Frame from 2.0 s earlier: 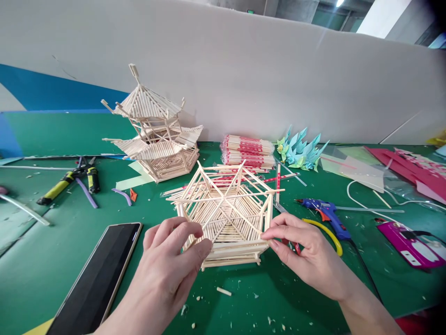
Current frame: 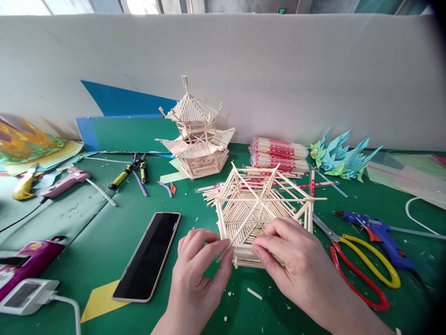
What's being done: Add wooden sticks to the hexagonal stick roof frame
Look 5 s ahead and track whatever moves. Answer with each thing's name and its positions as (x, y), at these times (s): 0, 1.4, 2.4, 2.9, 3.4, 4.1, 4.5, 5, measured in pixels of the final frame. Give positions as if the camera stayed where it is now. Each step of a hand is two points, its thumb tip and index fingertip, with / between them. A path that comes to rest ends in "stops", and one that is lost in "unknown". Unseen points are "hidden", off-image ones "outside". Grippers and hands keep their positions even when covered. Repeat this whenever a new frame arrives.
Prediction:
short wooden stick: (252, 247) (300, 247) (299, 244) (300, 245) hidden hidden hidden hidden
left hand: (224, 248)/(232, 246) (286, 244)/(291, 255) (284, 244)/(284, 257) (288, 243)/(284, 258) (290, 244)/(288, 260) stops
right hand: (261, 242)/(259, 256) (318, 253)/(316, 251) (315, 251)/(311, 252) (316, 252)/(312, 253) stops

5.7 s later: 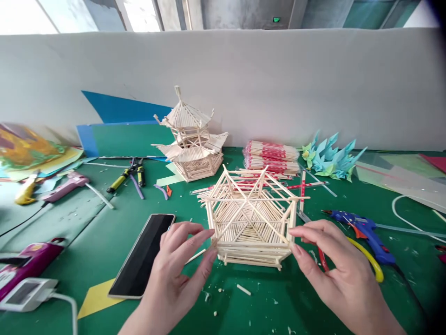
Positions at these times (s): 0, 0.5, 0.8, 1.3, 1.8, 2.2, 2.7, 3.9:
short wooden stick: (252, 245) (230, 245) (227, 244) (225, 245) (226, 245) (224, 244) hidden (240, 245)
right hand: (298, 247)/(292, 237) (240, 241)/(237, 249) (236, 242)/(241, 256) (237, 241)/(239, 256) (237, 239)/(240, 256) (233, 242)/(233, 254) (227, 240)/(233, 258) (261, 243)/(266, 260)

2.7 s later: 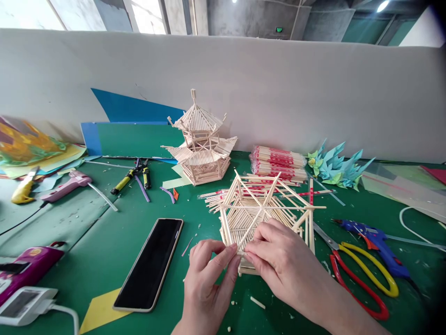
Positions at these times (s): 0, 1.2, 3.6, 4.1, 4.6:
hexagonal stick roof frame: (263, 222) (263, 222) (248, 236) (250, 239) (257, 242)
right hand: (251, 250)/(257, 270) (284, 253)/(291, 273) (286, 202)/(278, 198) (312, 209)/(302, 207) (319, 232)/(309, 220)

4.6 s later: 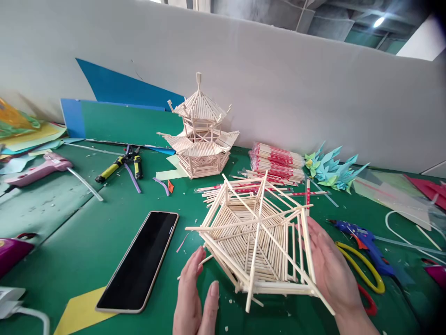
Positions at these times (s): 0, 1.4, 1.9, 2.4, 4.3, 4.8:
clear and red chopstick wrapper: (308, 196) (308, 196) (308, 196) (313, 196) hidden (337, 168)
right hand: (321, 232)/(310, 219) (287, 190)/(287, 185) (301, 194)/(300, 190) (305, 195)/(306, 193) unknown

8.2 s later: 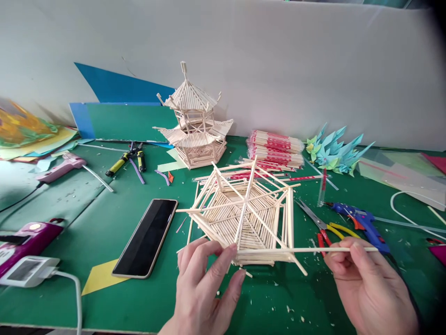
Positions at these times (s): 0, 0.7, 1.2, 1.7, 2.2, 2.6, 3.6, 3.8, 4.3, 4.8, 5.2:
long wooden chopstick: (305, 250) (306, 250) (347, 210) hidden hidden hidden hidden hidden hidden hidden hidden
short wooden stick: (185, 248) (185, 248) (185, 248) (199, 237) (170, 238) (250, 263) (252, 253) (257, 253) (272, 250) (274, 252) (265, 253)
left hand: (231, 265)/(237, 249) (229, 256)/(240, 247) (192, 268)/(201, 256) (196, 239)/(198, 249) (173, 249)/(172, 249) (242, 267)/(252, 269) (233, 262)/(242, 251) (238, 254)/(248, 250) (242, 251)/(249, 256) stops
right hand: (352, 245)/(344, 252) (340, 246)/(331, 250) (353, 220)/(350, 210) (300, 235)/(286, 221) (318, 225)/(312, 212) (268, 264)/(256, 261) (273, 251)/(272, 263) (274, 251)/(274, 263) (309, 225)/(292, 220) (292, 249)/(280, 249) (282, 251)/(279, 261)

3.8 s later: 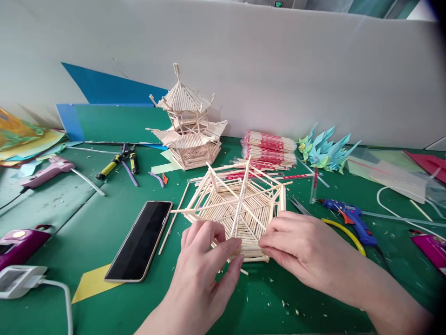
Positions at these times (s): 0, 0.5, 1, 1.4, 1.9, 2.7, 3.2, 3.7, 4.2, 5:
short wooden stick: (250, 248) (264, 244) (266, 246) (257, 248) (254, 249) (256, 247) (290, 218) (318, 189) (324, 194) (326, 195)
left hand: (233, 251)/(243, 247) (236, 248)/(243, 253) (238, 248)/(245, 254) (238, 250)/(245, 254) (234, 252)/(243, 252) (232, 251)/(243, 256) (230, 252)/(242, 255) (194, 229)/(203, 220) (205, 184)/(204, 178) (196, 181)/(195, 179)
right hand: (267, 246)/(268, 259) (299, 219)/(284, 216) (284, 244)/(273, 244) (275, 246)/(272, 256) (274, 247)/(272, 257) (275, 245)/(272, 259) (302, 227)/(299, 228) (319, 203)/(316, 208) (323, 209)/(321, 214) (324, 210)/(321, 213)

